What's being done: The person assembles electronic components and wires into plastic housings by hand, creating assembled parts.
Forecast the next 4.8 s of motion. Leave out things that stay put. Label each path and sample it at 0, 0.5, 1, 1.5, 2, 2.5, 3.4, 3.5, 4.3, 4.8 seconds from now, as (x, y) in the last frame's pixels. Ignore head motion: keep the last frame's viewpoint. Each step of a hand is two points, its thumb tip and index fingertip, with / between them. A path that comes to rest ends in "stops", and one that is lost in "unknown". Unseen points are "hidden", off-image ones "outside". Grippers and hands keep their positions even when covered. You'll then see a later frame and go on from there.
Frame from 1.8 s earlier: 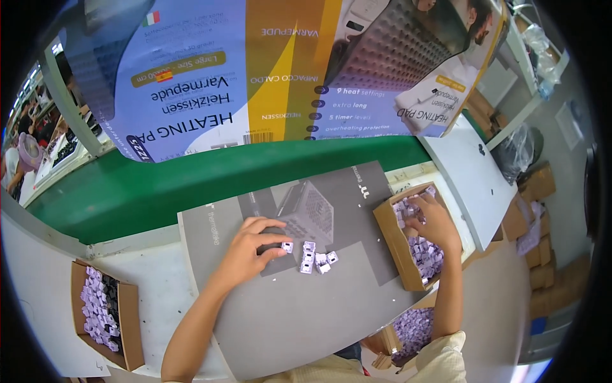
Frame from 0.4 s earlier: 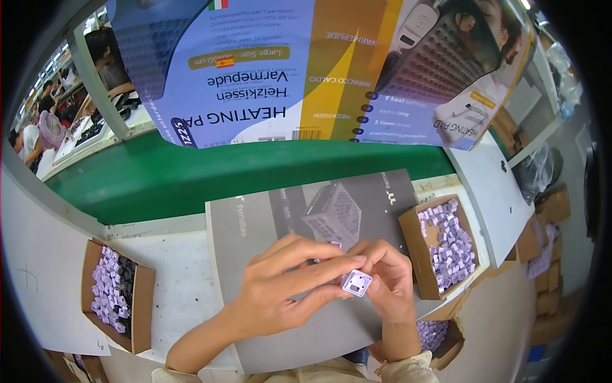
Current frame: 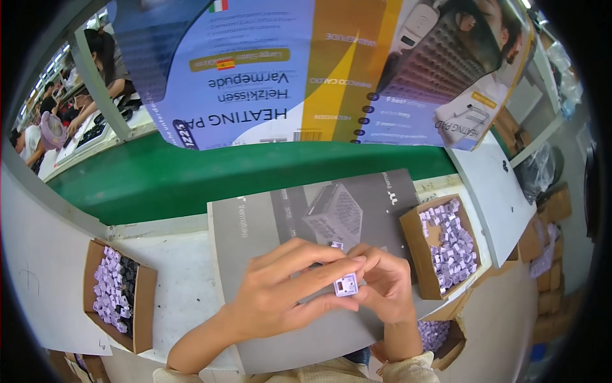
small purple plastic connector housing: (346, 284) (328, 276) (322, 263) (330, 261) hidden hidden hidden hidden hidden hidden
small purple plastic connector housing: hidden hidden hidden hidden (369, 264) (360, 269) (355, 282) (353, 282) (264, 318) (92, 287)
left hand: (349, 297)/(361, 262) (320, 280)/(330, 271) (321, 273)/(334, 242) (327, 273)/(341, 243) (351, 283)/(354, 262) (348, 284)/(346, 264) (348, 295)/(353, 268) (350, 298)/(354, 268) (255, 320)/(256, 305) (95, 294)/(87, 283)
right hand: (353, 290)/(354, 281) (445, 233)/(443, 223) (436, 249)/(433, 240) (433, 247)/(431, 233) (372, 272)/(390, 235) (355, 276)/(375, 246) (355, 281)/(365, 269) (356, 280)/(364, 272) (439, 235)/(442, 217) (443, 243)/(443, 232)

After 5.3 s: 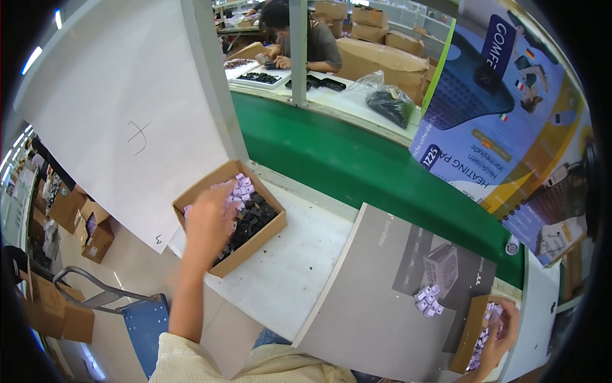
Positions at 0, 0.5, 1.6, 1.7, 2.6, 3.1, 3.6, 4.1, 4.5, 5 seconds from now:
small purple plastic connector housing: hidden (440, 317) (438, 310) (438, 310) (432, 311) (424, 310) (419, 309) (416, 312) (444, 297) (435, 304)
left hand: (240, 206)/(241, 189) (271, 238)/(267, 228) (211, 211)/(205, 195) (215, 203)/(211, 187) (221, 209)/(217, 199) (214, 234)/(208, 229) (219, 231)/(209, 230) (253, 197)/(250, 186) (292, 245)/(299, 225) (414, 312)/(439, 281)
right hand: (497, 319)/(503, 309) (437, 326)/(440, 311) (440, 318)/(442, 304) (439, 319)/(442, 305) (433, 320)/(435, 306) (426, 319)/(427, 305) (423, 318)/(424, 304) (420, 320)/(420, 306) (446, 305)/(452, 278) (442, 311)/(443, 282)

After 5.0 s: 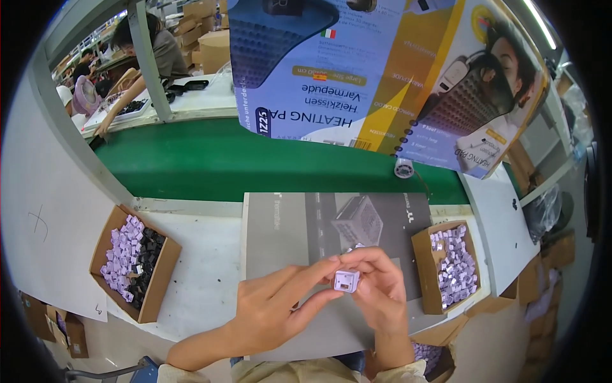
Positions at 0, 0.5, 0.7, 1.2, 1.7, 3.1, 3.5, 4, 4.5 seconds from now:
small purple plastic connector housing: (346, 281) (349, 278) (347, 285) (301, 284) hidden hidden hidden hidden hidden
small purple plastic connector housing: hidden hidden hidden hidden hidden (406, 243) (403, 245) (402, 247) (386, 256)
round purple fan housing with wires: (404, 169) (404, 169) (404, 169) (404, 169) (404, 169) (371, 170) (367, 173) (348, 195) (312, 234)
left hand: (329, 293)/(334, 257) (338, 293)/(347, 259) (344, 298)/(349, 261) (307, 296)/(297, 270) (94, 226)/(85, 212) (364, 175)/(359, 156) (370, 172)/(363, 158) (348, 156)/(344, 155) (309, 237)/(295, 228)
right hand: (359, 285)/(346, 252) (366, 282)/(356, 245) (364, 281)/(353, 248) (354, 282)/(348, 261) (459, 254)/(464, 244) (417, 244)/(400, 226) (417, 241)/(395, 226) (412, 245)/(392, 231) (399, 254)/(381, 238)

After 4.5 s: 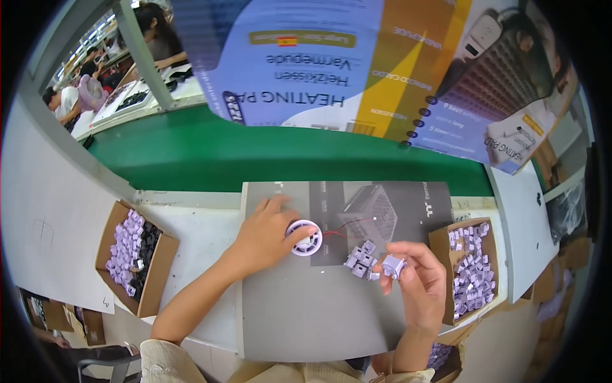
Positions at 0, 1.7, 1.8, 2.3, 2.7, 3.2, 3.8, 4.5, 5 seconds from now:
small purple plastic connector housing: (393, 266) (379, 253) (375, 253) (359, 231) (360, 229) (355, 237) (347, 251) (328, 255) (338, 251)
round purple fan housing with wires: (304, 237) (253, 236) (255, 235) (257, 233) (259, 232) (266, 237) (267, 237) (299, 251) (314, 242)
left hand: (311, 233)/(298, 221) (298, 238)/(301, 231) (303, 239)/(306, 233) (322, 240)/(330, 237) (333, 236)/(333, 236) (336, 248)/(334, 242) (338, 255)/(335, 228) (289, 273)/(307, 241) (310, 275)/(328, 228)
right hand: (407, 266)/(390, 242) (380, 261)/(381, 242) (379, 259)/(377, 240) (363, 238)/(351, 212) (361, 238)/(357, 214) (360, 232)/(351, 224) (342, 263)/(341, 239) (334, 264)/(330, 245) (339, 261)/(339, 238)

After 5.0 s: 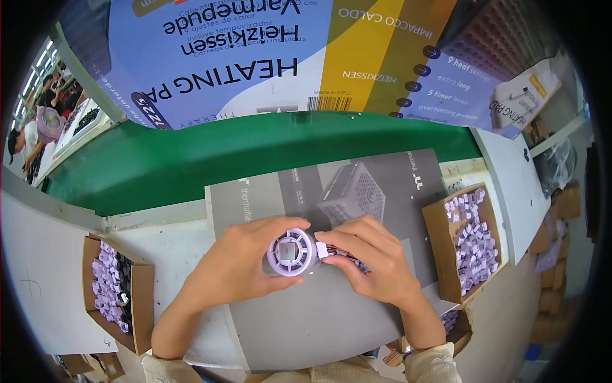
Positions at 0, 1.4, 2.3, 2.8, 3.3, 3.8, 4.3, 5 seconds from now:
small purple plastic connector housing: (323, 250) (342, 257) (344, 261) hidden hidden hidden hidden hidden
round purple fan housing with wires: (292, 253) (303, 264) (312, 266) (172, 149) (163, 157) stops
round purple fan housing with wires: (300, 115) (300, 115) (300, 115) (282, 171) (264, 227) (251, 275) (256, 284) (262, 295)
small purple plastic connector housing: hidden hidden hidden (354, 238) (357, 235) (380, 245) (349, 229) (342, 233)
left hand: (297, 281)/(307, 225) (308, 302)/(307, 228) (316, 286)/(325, 235) (183, 159)/(166, 140) (249, 116)/(248, 99) (264, 270)/(259, 262) (302, 257)/(300, 253) (322, 244)/(327, 250)
right hand: (326, 260)/(322, 237) (343, 268)/(338, 241) (339, 266)/(344, 244) (368, 236)/(369, 206) (352, 241)/(350, 229) (384, 251)/(369, 222) (354, 239)/(345, 215) (346, 242)/(340, 219)

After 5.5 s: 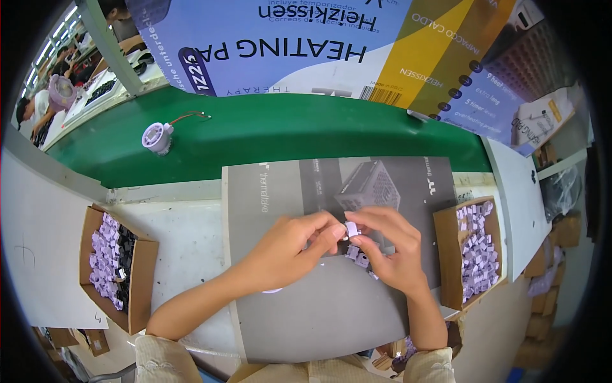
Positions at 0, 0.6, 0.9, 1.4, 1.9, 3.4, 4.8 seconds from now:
round purple fan housing with wires: (272, 286) hidden hidden hidden hidden (313, 255) (199, 133)
small purple plastic connector housing: (352, 229) (347, 231) (343, 248) (341, 259) (338, 252) (346, 247) hidden
left hand: (341, 241)/(341, 244) (334, 249)/(329, 243) (329, 260)/(323, 254) (331, 274)/(325, 264) (305, 264)/(302, 259) (319, 290)/(327, 205) (209, 136)/(198, 106)
right hand: (355, 240)/(352, 216) (349, 240)/(346, 218) (346, 256)/(339, 235) (345, 268)/(338, 247) (343, 262)/(337, 242) (346, 259)/(342, 238) (351, 239)/(351, 227)

